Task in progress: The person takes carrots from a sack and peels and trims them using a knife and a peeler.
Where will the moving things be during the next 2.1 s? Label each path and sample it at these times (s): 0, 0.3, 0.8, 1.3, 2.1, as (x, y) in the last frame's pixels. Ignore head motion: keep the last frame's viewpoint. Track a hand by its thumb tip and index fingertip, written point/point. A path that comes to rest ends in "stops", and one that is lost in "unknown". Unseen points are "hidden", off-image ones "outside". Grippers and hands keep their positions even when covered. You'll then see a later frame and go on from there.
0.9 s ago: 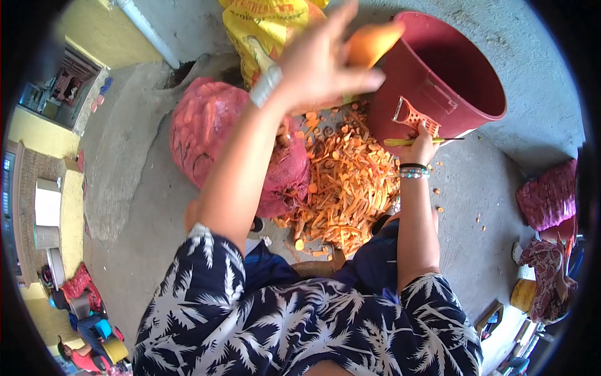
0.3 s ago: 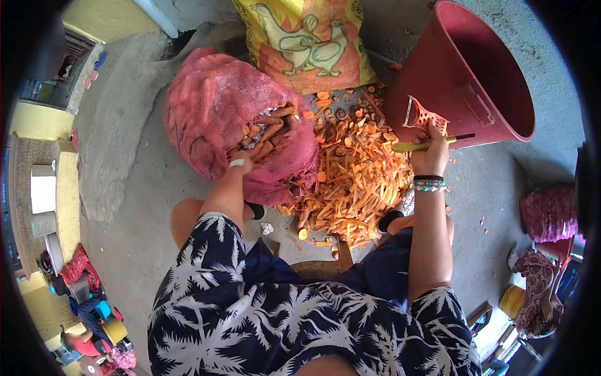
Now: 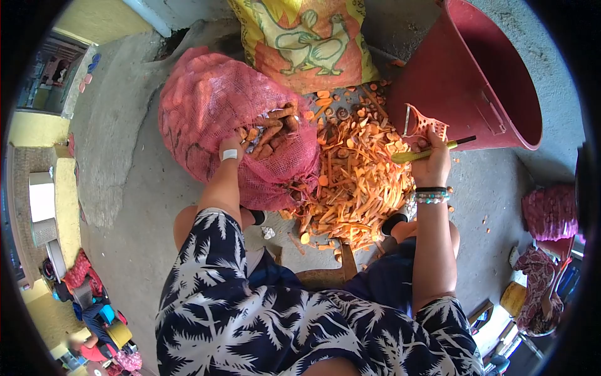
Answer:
knife with yellow-green handle: (434, 149) (433, 157) (419, 156) (356, 191) (360, 188)
orange plastic peeler: (424, 125) (423, 135) (401, 138) (332, 210) hidden
thick unpeeled carrot: hidden hidden (268, 138) (314, 160) (333, 173)
left hand: (239, 145)/(236, 140) (242, 145)/(232, 133) (266, 136)/(265, 123) (300, 147)/(304, 140) (337, 197)/(330, 163)
right hand: (430, 130)/(433, 129) (430, 138)/(432, 137) (413, 137)/(414, 136) (332, 209)/(339, 189) (370, 206)/(368, 192)

